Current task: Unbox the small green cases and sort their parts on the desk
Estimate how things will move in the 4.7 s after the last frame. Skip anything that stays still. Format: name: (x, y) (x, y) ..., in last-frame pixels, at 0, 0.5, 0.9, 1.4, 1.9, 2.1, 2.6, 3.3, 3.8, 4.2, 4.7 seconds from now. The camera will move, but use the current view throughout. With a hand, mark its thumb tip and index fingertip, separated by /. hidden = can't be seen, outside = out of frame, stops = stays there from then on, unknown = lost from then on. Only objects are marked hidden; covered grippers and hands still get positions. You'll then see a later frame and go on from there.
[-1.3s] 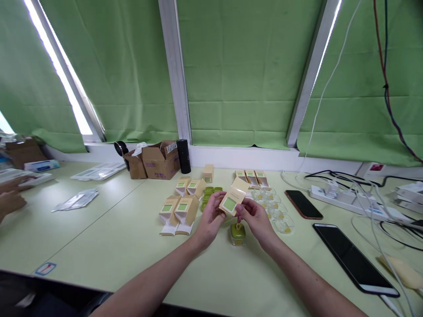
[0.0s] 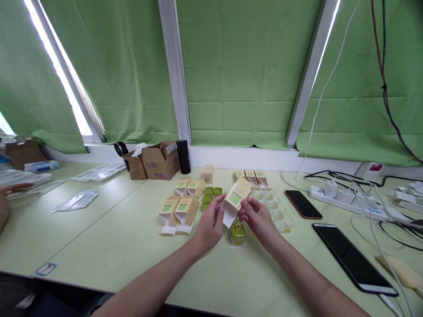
cream cardboard carton with green label: (237, 196) (237, 198) (238, 200) (238, 202) (235, 197) (231, 202) (225, 178) (227, 174) (231, 178) stops
left hand: (227, 207)/(228, 197) (233, 211)/(226, 196) (227, 208)/(226, 197) (228, 209)/(228, 197) (221, 203)/(222, 202) (212, 203)/(224, 205) (212, 190)/(213, 187) (229, 170)/(226, 176) (231, 175)/(227, 174) (233, 176)/(229, 174) (237, 214)/(239, 207)
right hand: (242, 201)/(240, 204) (241, 203)/(237, 203) (242, 202)/(240, 204) (242, 202)/(242, 203) (240, 206)/(243, 202) (239, 210)/(243, 201) (240, 207)/(242, 204) (241, 206)/(242, 204) (240, 206)/(241, 204) (242, 205)/(243, 202) (246, 202)/(247, 200)

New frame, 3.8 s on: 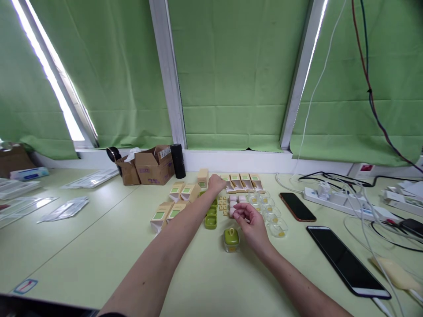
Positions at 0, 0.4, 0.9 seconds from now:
left hand: (226, 179)/(222, 178) (228, 180)/(224, 178) (230, 220)/(233, 212)

